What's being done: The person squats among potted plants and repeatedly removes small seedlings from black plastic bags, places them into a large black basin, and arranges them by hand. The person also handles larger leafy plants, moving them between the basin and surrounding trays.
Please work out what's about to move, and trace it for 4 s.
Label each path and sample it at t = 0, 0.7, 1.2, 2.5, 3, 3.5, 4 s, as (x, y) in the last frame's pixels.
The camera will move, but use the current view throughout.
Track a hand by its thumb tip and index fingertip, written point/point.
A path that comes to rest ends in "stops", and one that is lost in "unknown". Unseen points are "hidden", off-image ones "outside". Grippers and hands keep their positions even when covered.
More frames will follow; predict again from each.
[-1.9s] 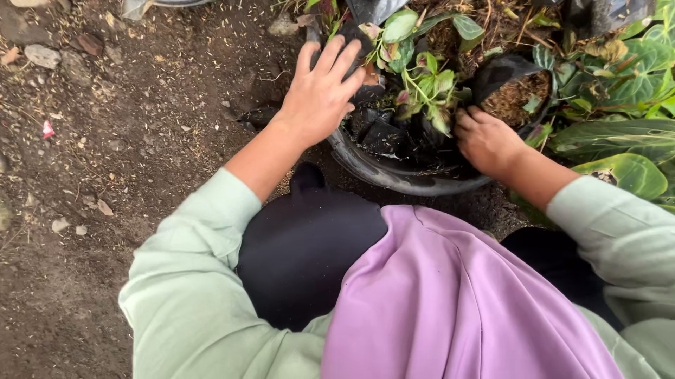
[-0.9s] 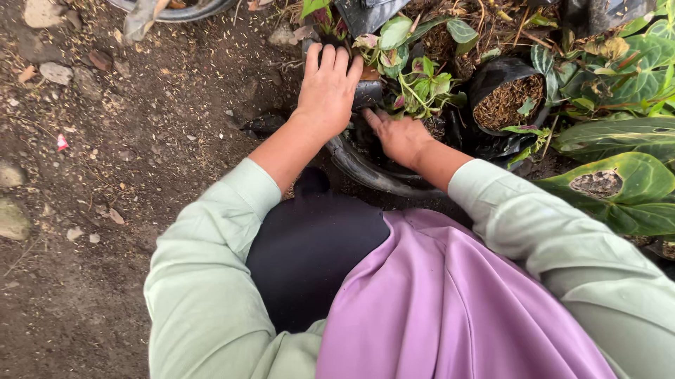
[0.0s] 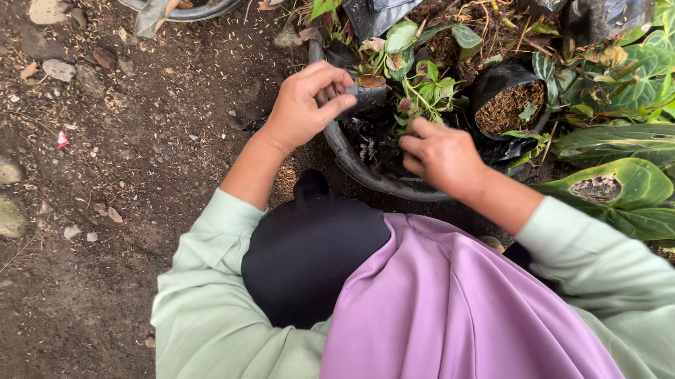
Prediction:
small seedling in black bag: hidden (213, 81) (232, 96) (230, 88) stops
small black plastic pot: (364, 95) (342, 77) (344, 73) (339, 79) (371, 72) outside hidden
left hand: (349, 106)/(347, 88) (230, 81)/(183, 53) (233, 97)/(208, 73) (325, 96)/(314, 64) (338, 104)/(338, 65) outside outside
right hand: (409, 158)/(405, 146) (367, 110)/(347, 75) (352, 117)/(328, 91) (354, 101)/(328, 71) (365, 117)/(388, 30) (417, 108)/(407, 104) (383, 127)/(366, 105)

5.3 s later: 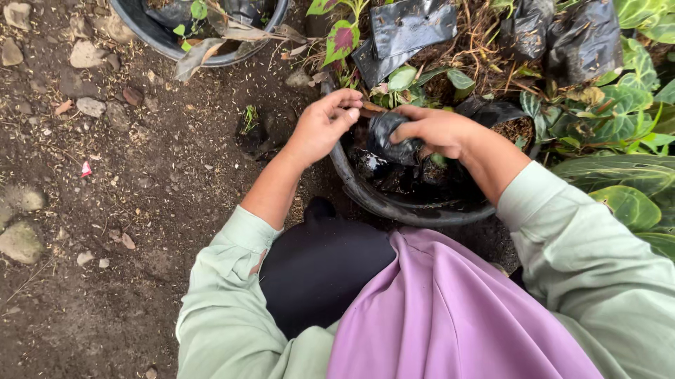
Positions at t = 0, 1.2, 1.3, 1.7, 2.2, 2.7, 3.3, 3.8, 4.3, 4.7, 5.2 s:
small black bag of soil: (392, 139) (255, 127) (249, 128) (281, 147) (282, 129) hidden hidden hidden hidden (287, 127) (287, 127)
small black bag of brown soil: hidden hidden hidden hidden hidden hidden hidden hidden hidden (393, 157) (411, 129)
leafy green sprig: hidden (442, 117) (449, 102) (443, 106) (441, 122) (441, 122) (441, 122) (441, 122) (441, 122) (441, 122) hidden
left hand: (356, 114)/(359, 95) (253, 133)/(243, 110) (252, 131)/(240, 113) (274, 144)/(272, 124) (279, 135)/(270, 117) (298, 127)/(297, 115) (311, 128)/(311, 116) (305, 132)/(305, 121) (300, 126)/(301, 116) (339, 125)/(343, 104) (385, 91)/(411, 98)
right hand: (396, 139)/(386, 121) (403, 145)/(385, 134) (410, 132)/(400, 122) (408, 139)/(401, 134) (397, 146)/(380, 124) (414, 161)/(407, 155) (393, 151)/(378, 137) (392, 147)/(386, 138) (419, 154)/(402, 143) (442, 167)/(425, 157) (465, 136)/(467, 124)

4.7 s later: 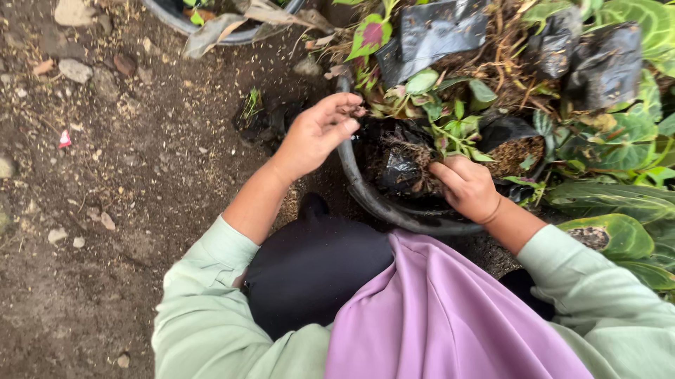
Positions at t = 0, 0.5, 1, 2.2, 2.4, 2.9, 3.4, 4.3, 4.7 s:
small black bag of brown soil: (403, 163) (429, 139) (409, 143) (264, 82) (285, 62) (289, 64) (289, 64) (289, 64) hidden
left hand: (352, 125)/(357, 103) (405, 96)/(426, 105) (407, 133)/(402, 120) (260, 91)/(244, 63) (286, 68)/(266, 41) (284, 76)/(262, 49) (372, 134)/(386, 122) (382, 108)/(404, 90) (370, 119)/(368, 107)
right hand: (447, 177)/(433, 167) (475, 150)/(480, 138) (395, 179)/(430, 118) (439, 153)/(442, 139) (403, 177)/(390, 162) (397, 185)/(397, 170) (396, 173)/(386, 154) (412, 143)/(416, 128) (410, 155)/(417, 149)

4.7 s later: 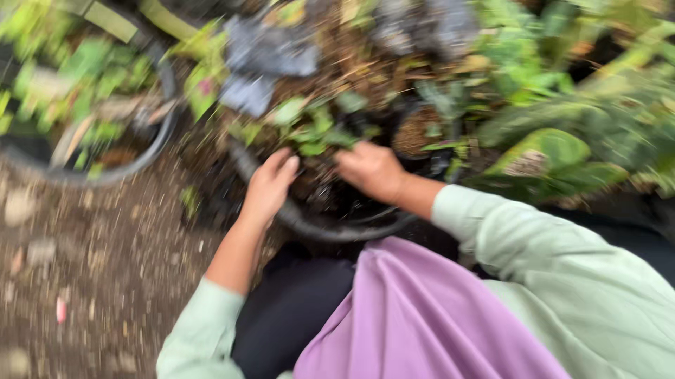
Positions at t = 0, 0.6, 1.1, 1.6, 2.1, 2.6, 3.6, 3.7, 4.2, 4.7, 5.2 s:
broad-leaved seedling in black bag: (314, 137) (265, 148) (572, 56) (650, 213) (634, 194) hidden hidden hidden (635, 205) stops
wide black bag of rice husks: (419, 131) (419, 131) (419, 131) (419, 131) (419, 131) (419, 131) (543, 35) outside outside (668, 220) outside
clump of roots and soil: hidden (607, 186) (607, 186) (607, 186) (607, 186) (607, 186) (607, 186) (607, 186) (607, 186) (607, 186) (586, 181)
left hand: (293, 159)/(290, 148) (253, 139)/(260, 121) (477, 83)/(487, 43) (398, 52)/(406, 52) (371, 64)/(369, 56) (290, 80)/(287, 75) (324, 139)/(316, 131) (318, 139)/(311, 134) (311, 124)/(307, 121) (320, 124)/(318, 119) (324, 133)/(320, 124)
right hand: (342, 171)/(343, 163) (351, 183)/(333, 154) (552, 105)/(599, 30) (628, 217)/(665, 211) (639, 194)/(674, 202) outside (615, 29)/(611, 9) outside outside outside (538, 193)/(586, 184)

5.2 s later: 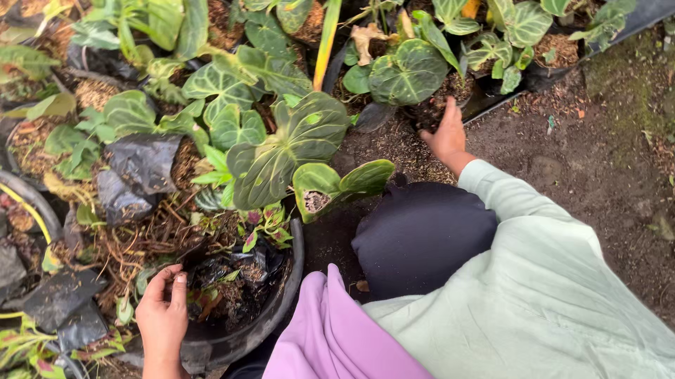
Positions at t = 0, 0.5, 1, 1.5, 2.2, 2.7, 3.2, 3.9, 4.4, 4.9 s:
clump of roots and soil: (435, 103) (448, 117) (315, 40) (310, 79) hidden hidden hidden (318, 59) hidden hidden
black bag with pale-leaved plant: (145, 162) (145, 162) (145, 162) (145, 162) (145, 162) (132, 134) (422, 24) (442, 113) (430, 118) hidden
large dark veined leaf: (287, 151) (287, 151) (284, 175) (280, 188) (278, 159) stops
left hand: (181, 277)/(176, 269) (250, 198)/(190, 159) (238, 233)/(249, 204) (235, 244)/(243, 215) (182, 235)/(179, 221) (160, 232)/(156, 217) (151, 263)/(149, 247) (172, 271)/(170, 256) (189, 259)/(187, 242) (180, 230)/(180, 218)
right hand: (418, 132)/(450, 92) (461, 126)/(457, 102) (336, 67)/(304, 21) (316, 70)/(297, 68) (177, 135)/(134, 164) (138, 108)/(106, 95) (491, 40)/(478, 14) (462, 114)/(461, 103) (467, 97)/(466, 80) (135, 168)/(126, 148)

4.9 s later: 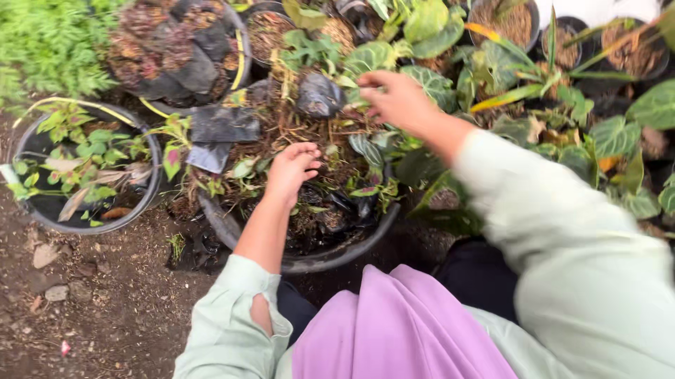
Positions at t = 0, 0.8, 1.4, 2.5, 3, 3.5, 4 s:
crumpled black bag of potting mix: (320, 96) (304, 130) (442, 98) hidden hidden hidden hidden
left hand: (311, 154)/(315, 146) (275, 122)/(304, 116) (302, 142)/(312, 132) (223, 153)/(220, 148) (310, 147)/(308, 139) (313, 164)/(310, 153) (310, 198)/(315, 190)
right hand: (362, 91)/(361, 77) (326, 154)/(322, 133) (442, 129)/(471, 92) (590, 175)/(604, 169) (385, 196)/(359, 193) (355, 214)/(342, 189) (354, 230)/(336, 224)

